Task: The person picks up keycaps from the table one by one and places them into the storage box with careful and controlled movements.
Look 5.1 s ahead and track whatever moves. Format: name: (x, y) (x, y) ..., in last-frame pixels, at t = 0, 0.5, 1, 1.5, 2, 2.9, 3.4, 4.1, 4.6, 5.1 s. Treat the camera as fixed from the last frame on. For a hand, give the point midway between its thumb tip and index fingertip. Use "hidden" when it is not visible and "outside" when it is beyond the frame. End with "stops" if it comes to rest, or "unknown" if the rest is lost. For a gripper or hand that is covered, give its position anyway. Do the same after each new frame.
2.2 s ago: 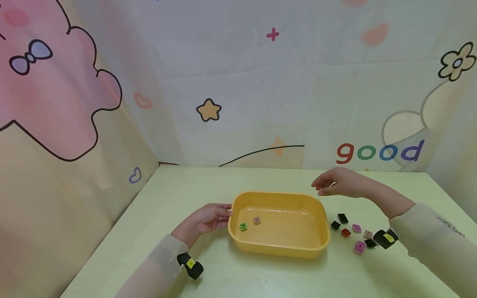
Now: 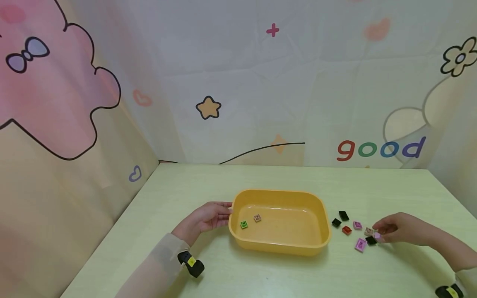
small light pink keycap: (377, 236) (377, 235) (378, 231) (377, 221) (375, 206) (347, 190) (333, 186) (307, 175) (289, 179) (277, 189)
right hand: (369, 228) (369, 228) (369, 224) (370, 215) (368, 203) (340, 188) (326, 185) (303, 174) (286, 179) (274, 186)

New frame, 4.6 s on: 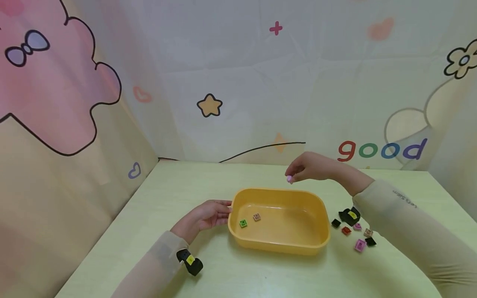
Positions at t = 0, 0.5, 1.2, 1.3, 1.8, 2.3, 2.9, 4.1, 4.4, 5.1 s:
small light pink keycap: (289, 179) (277, 188) (265, 203) (264, 206) (266, 211) (268, 217) stops
right hand: (287, 178) (274, 186) (264, 201) (263, 203) (266, 208) (267, 213) (269, 215) (285, 179) (301, 173) (346, 190)

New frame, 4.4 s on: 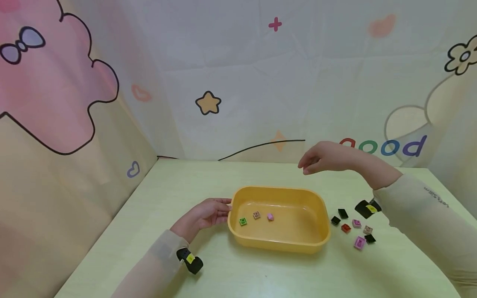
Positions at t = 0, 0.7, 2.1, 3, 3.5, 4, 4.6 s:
beige keycap: (368, 229) (368, 229) (367, 229) (369, 224) (371, 211) (369, 198) (364, 180)
right hand: (300, 170) (345, 188) (359, 222) (362, 217) (364, 206) (361, 195) (355, 178)

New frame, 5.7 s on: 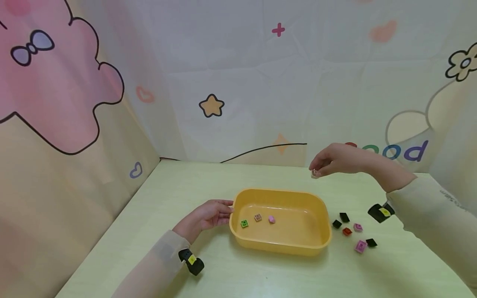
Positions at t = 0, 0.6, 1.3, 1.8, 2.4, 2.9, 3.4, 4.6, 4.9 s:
beige keycap: (315, 174) (283, 183) (264, 201) (258, 214) (257, 223) (257, 226) stops
right hand: (310, 173) (281, 182) (264, 198) (259, 210) (259, 217) (259, 221) (259, 220) (297, 186) (318, 190)

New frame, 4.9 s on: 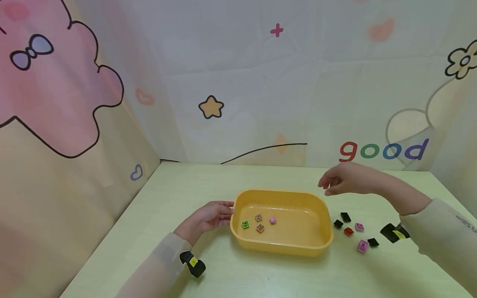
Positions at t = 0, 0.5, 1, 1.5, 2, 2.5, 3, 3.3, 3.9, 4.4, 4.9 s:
black keycap: (373, 243) (373, 243) (373, 243) (373, 243) (373, 243) (373, 243) (372, 243) (372, 243) (372, 242) (374, 237) (379, 228)
right hand: (319, 190) (350, 204) (367, 224) (368, 234) (367, 237) (366, 237) (366, 236) (366, 237) (366, 236) (368, 232) (372, 225)

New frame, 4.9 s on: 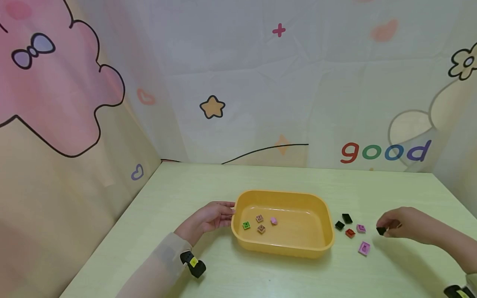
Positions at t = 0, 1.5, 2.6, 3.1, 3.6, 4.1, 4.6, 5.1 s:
black keycap: (381, 230) (374, 203) (344, 182) (324, 180) (305, 182) (286, 186) (272, 191) (261, 198)
right hand: (374, 226) (367, 203) (339, 183) (321, 181) (303, 182) (285, 186) (273, 189) (263, 196)

